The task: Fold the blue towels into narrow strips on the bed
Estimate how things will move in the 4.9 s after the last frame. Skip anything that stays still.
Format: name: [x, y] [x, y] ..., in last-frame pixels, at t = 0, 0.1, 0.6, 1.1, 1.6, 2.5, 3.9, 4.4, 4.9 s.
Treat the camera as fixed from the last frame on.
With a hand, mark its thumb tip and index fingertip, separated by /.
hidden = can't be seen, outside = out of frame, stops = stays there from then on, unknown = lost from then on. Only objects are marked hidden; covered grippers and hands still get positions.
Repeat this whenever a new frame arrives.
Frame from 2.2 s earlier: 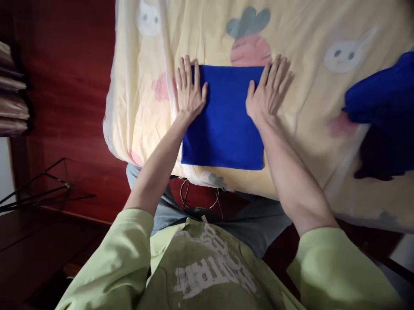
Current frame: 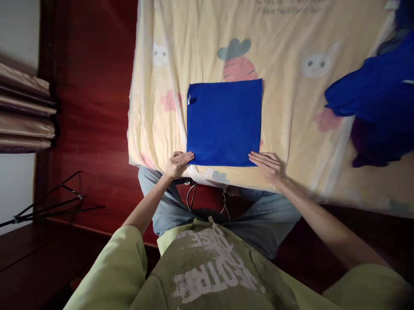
left hand: [190, 163]/[195, 159] [190, 163]/[194, 158] [187, 145]/[188, 146] [187, 140]/[188, 145] [187, 140]/[187, 144] [190, 152]/[197, 143] [187, 152]/[191, 148] [188, 140]/[187, 141] [187, 138]/[187, 140]
right hand: [257, 163]/[248, 161] [258, 162]/[248, 159] [261, 149]/[260, 146] [260, 142]/[260, 142] [259, 140]/[260, 143] [255, 148]/[245, 145] [257, 152]/[254, 147] [259, 140]/[257, 142] [258, 138]/[257, 140]

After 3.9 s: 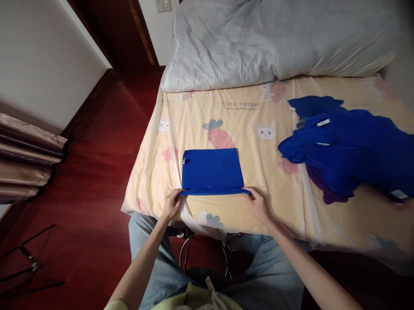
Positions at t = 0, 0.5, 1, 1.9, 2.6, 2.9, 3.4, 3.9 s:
small square blue towel: [212, 171] [212, 172] [213, 171] [212, 172] [211, 170] [211, 182] [212, 180] [214, 184]
left hand: [182, 195]/[186, 190] [184, 184]/[183, 184] [183, 181]/[183, 183] [183, 184]/[184, 180] [185, 186]/[193, 178] [183, 198]/[190, 191] [185, 199]/[189, 191] [182, 203]/[187, 193]
right hand: [244, 193]/[241, 189] [243, 183]/[242, 185] [242, 181]/[242, 183] [241, 180]/[246, 179] [240, 188]/[230, 180] [247, 201]/[234, 192] [246, 201]/[236, 191] [243, 200]/[241, 194]

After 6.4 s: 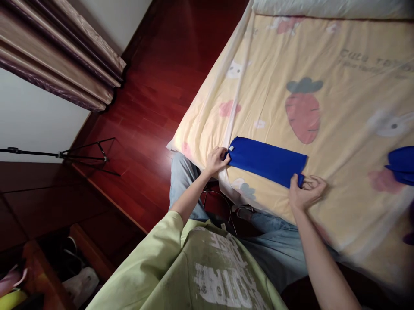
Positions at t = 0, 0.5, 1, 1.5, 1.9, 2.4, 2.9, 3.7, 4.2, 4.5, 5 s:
small square blue towel: [267, 161] [267, 161] [267, 161] [270, 163] [270, 162] [268, 162] [269, 162] [268, 163] [267, 158] [255, 143] [191, 121]
left hand: [229, 154]/[227, 154] [231, 166]/[240, 159] [229, 158]/[237, 154] [233, 148]/[231, 150] [234, 143]/[231, 150] [235, 144]/[231, 149] [233, 144]/[230, 140] [235, 151]/[240, 149] [238, 148]/[244, 147] [218, 150]/[226, 148] [183, 150]/[189, 149]
right hand: [293, 174]/[307, 175] [285, 186]/[285, 179] [295, 182]/[296, 176] [300, 175]/[304, 181] [300, 173]/[302, 178] [298, 174]/[302, 177] [296, 171]/[302, 177] [294, 178]/[292, 172] [294, 171]/[292, 161] [295, 143]/[286, 135] [202, 95]/[199, 95]

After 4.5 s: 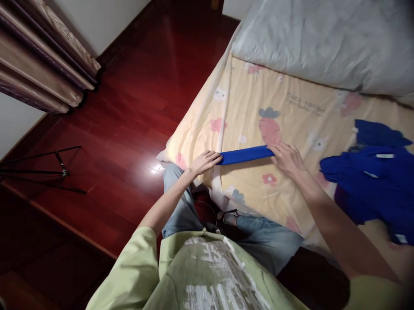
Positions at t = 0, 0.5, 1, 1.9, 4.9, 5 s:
small square blue towel: [246, 155] [188, 133] [186, 132] [193, 132] stops
left hand: [216, 161]/[222, 159] [180, 161]/[186, 160] [176, 156]/[182, 155] [187, 181]/[179, 171] [186, 187]/[172, 177] [186, 187]/[172, 177]
right hand: [273, 155]/[266, 149] [200, 112]/[196, 112] [198, 115]/[193, 115] [278, 241]/[276, 237] unknown

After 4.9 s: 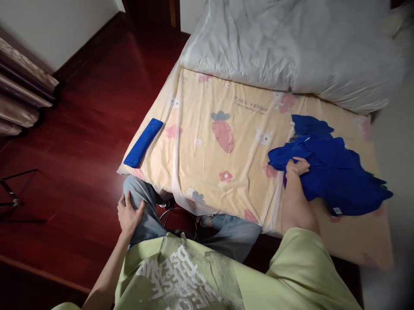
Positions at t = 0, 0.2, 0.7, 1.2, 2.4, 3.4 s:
long blue towel: hidden [293, 159] [232, 183] [213, 195] [211, 187] [202, 197]
crumpled blue towel: hidden hidden [213, 198] [182, 212] [360, 164] [346, 203]
left hand: [143, 199]/[129, 191] [143, 199]/[128, 190] [184, 244]/[192, 221] [158, 240]/[164, 239] [153, 210]/[154, 209] unknown

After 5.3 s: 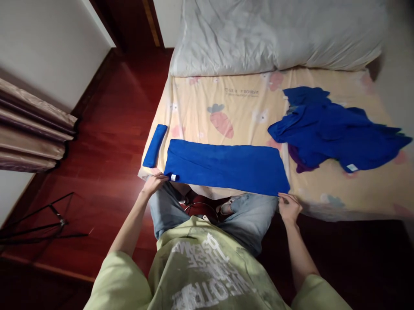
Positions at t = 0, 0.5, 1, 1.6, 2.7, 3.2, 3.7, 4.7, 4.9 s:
long blue towel: [226, 167] [226, 170] [224, 170] [225, 162] [221, 157] stops
left hand: [163, 181]/[170, 180] [161, 170]/[169, 170] [172, 142]/[174, 142] [168, 130]/[170, 130] [203, 146]/[200, 137] [186, 139]/[179, 131] [185, 139]/[178, 130] [209, 161]/[211, 152] [211, 165]/[214, 155]

